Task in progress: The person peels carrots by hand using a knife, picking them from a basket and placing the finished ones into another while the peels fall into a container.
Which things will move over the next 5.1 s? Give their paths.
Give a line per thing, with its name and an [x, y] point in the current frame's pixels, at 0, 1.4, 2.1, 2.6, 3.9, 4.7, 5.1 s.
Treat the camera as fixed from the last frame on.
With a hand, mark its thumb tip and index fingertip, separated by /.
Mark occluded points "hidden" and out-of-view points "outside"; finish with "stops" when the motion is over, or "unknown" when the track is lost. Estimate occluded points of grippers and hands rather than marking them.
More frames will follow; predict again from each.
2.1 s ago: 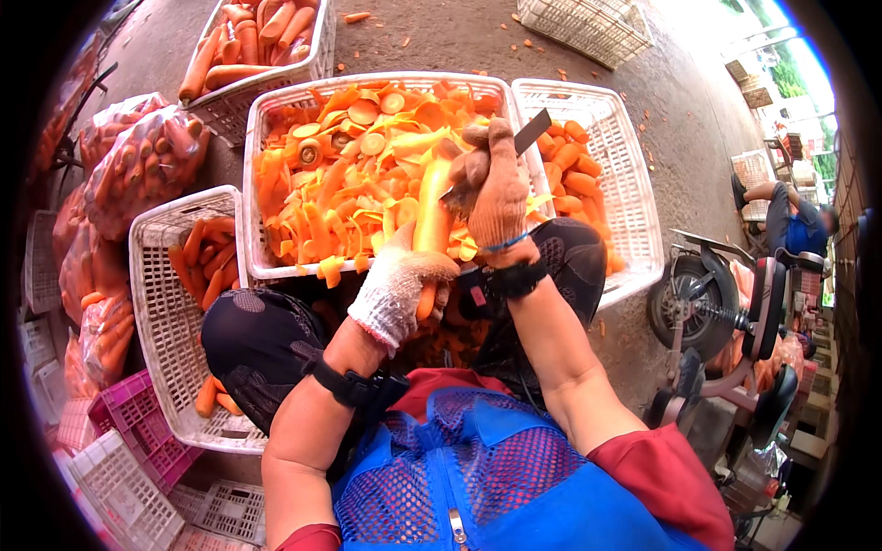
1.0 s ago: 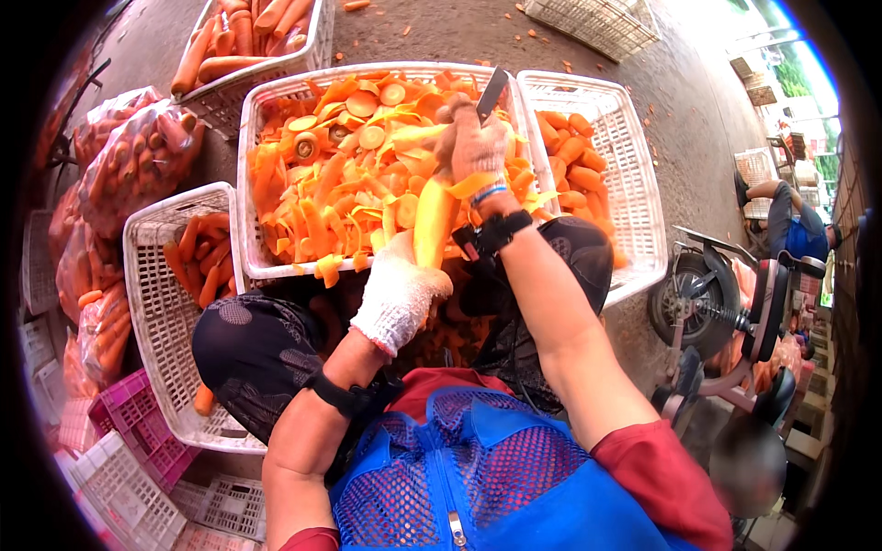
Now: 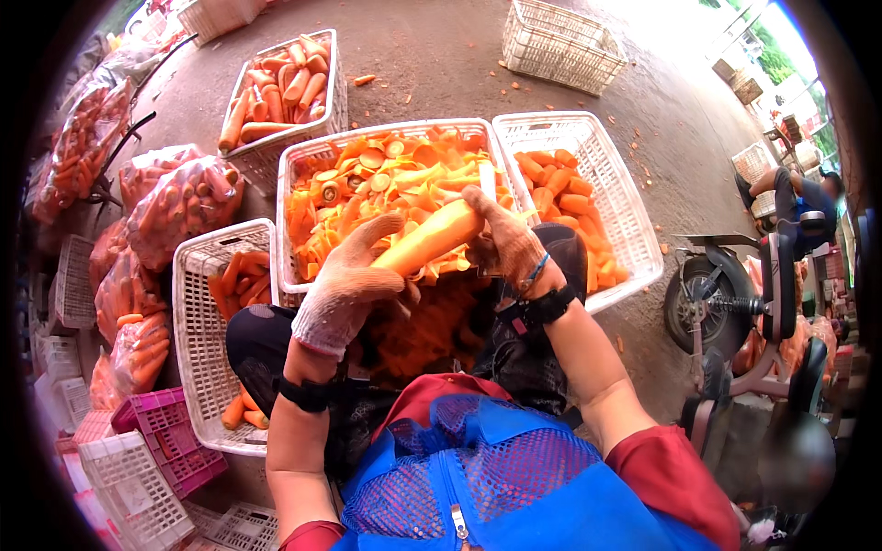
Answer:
metal peeling knife: [488, 204] [434, 254] [466, 227] [476, 153] [455, 139] [439, 164] [479, 152]
large thick carrot: [425, 242] [399, 298] [431, 313] [404, 273] [399, 228] [410, 246] [418, 241]
left hand: [408, 284]/[408, 237] [422, 290]/[412, 282] [457, 332]/[452, 296] [433, 294]/[416, 276] [419, 249]/[407, 227] [425, 268]/[404, 253] [425, 281]/[407, 262]
right hand: [470, 191]/[465, 213] [401, 244]/[404, 227] [452, 199]/[419, 221] [462, 126]/[446, 144] [445, 117]/[428, 136] [424, 140]/[404, 164] [463, 130]/[454, 146]

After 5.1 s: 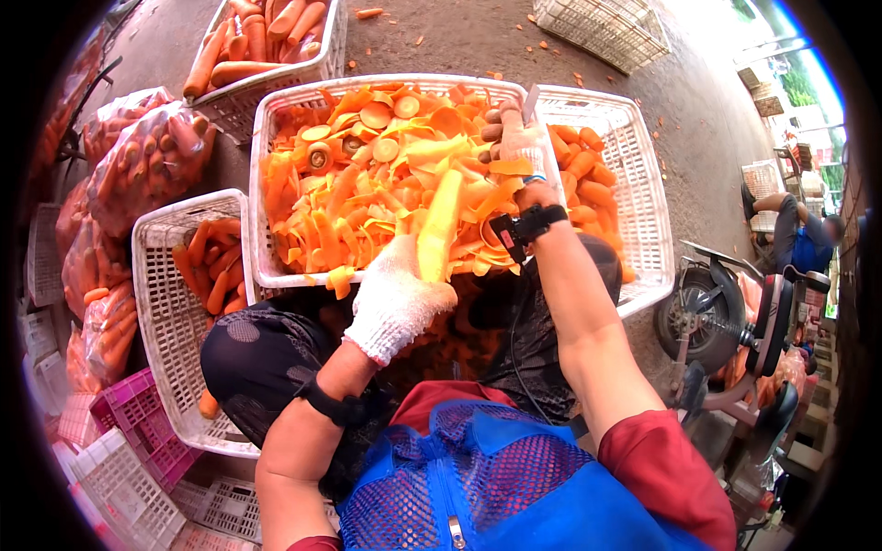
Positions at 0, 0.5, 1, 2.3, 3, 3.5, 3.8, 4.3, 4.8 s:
metal peeling knife: [521, 131] [516, 147] [508, 128] [539, 167] [505, 166] [499, 150] [503, 180] [575, 253] [665, 277]
large thick carrot: [437, 237] [431, 233] [443, 256] [439, 246] [441, 248] [435, 228] [419, 209] [606, 243] [660, 266]
left hand: [442, 291]/[419, 259] [453, 266]/[443, 224] [462, 295]/[446, 259] [469, 286]/[447, 255] [460, 290]/[430, 264] [448, 262]/[450, 236] [424, 254]/[443, 228] [588, 323]/[578, 281] [638, 296]/[636, 262]
right hand: [506, 100]/[490, 116] [515, 112]/[482, 127] [495, 101]/[478, 119] [543, 131]/[502, 137] [509, 126]/[466, 142] [479, 135]/[468, 144] [475, 183]/[473, 182] [569, 261]/[562, 248] [654, 279]/[638, 271]

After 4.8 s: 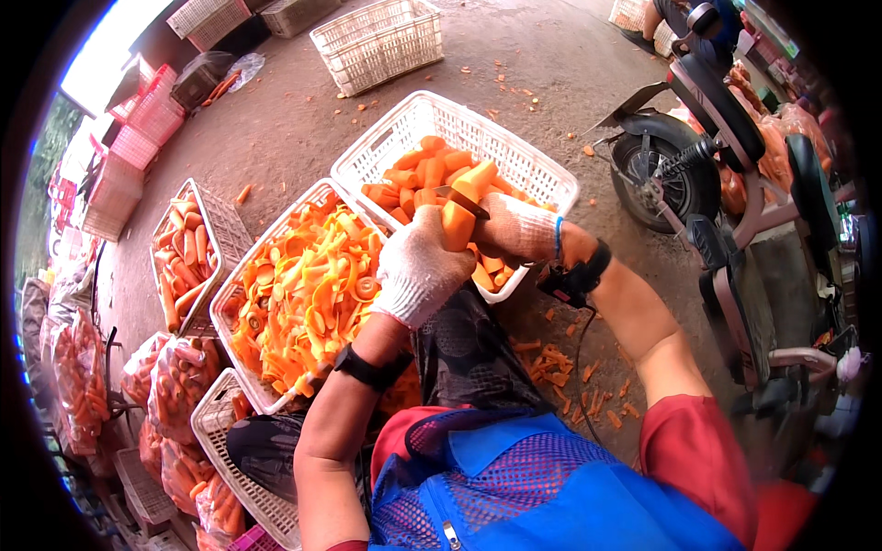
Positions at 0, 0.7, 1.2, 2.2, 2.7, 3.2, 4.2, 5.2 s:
metal peeling knife: [475, 209] [492, 328] [430, 354] [434, 382] [280, 406] [300, 388] [329, 374] [344, 278]
large tapered carrot: hidden hidden hidden [299, 477] [248, 469] [297, 425] [328, 395] [306, 392]
left hand: [463, 247]/[440, 226] [263, 260]/[279, 245] [275, 525]/[279, 518] [291, 471]/[292, 465] [268, 464]/[255, 459] [320, 428]/[315, 413] [350, 407]/[337, 385] [312, 387]/[310, 362]
right hand: [455, 224]/[450, 229] [463, 329]/[451, 321] [416, 357]/[416, 367] [426, 394]/[427, 388] [270, 413]/[258, 398] [299, 390]/[290, 381] [320, 367]/[311, 360] [330, 290]/[334, 301]

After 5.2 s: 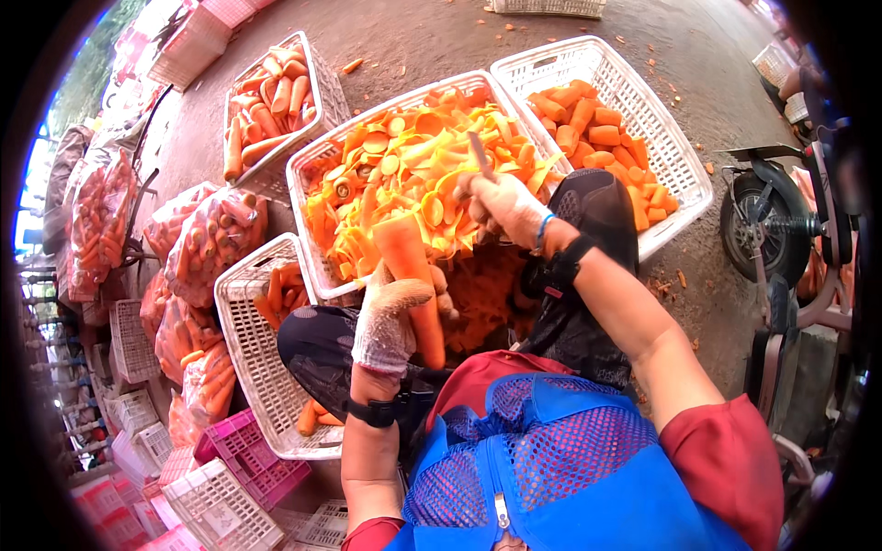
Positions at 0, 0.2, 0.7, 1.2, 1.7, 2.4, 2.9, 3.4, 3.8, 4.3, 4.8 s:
metal peeling knife: [487, 175] [507, 182] [491, 234] [511, 122] [494, 100] [466, 157] [479, 126] [497, 101] [513, 100] [467, 130] [460, 126]
large tapered carrot: [413, 287] [443, 286] [470, 315] [447, 254] [457, 241] [454, 249] [449, 230] [452, 229] [457, 223] [453, 239] [462, 236]
left hand: [430, 284]/[427, 252] [453, 292]/[456, 259] [497, 320]/[492, 300] [468, 271]/[456, 246] [472, 262]/[458, 238] [481, 246]/[476, 225] [467, 247]/[460, 239] [463, 254]/[450, 242] [465, 255]/[455, 240] [476, 247]/[466, 243] [477, 262]/[466, 252]
right hand: [466, 181]/[462, 195] [491, 173]/[476, 189] [462, 222]/[443, 245] [495, 100]/[475, 118] [473, 92]/[468, 106] [446, 136]/[434, 175] [466, 102]/[447, 134] [479, 83]/[468, 107] [493, 88]/[488, 108] [448, 110]/[431, 142] [454, 111]/[458, 131]

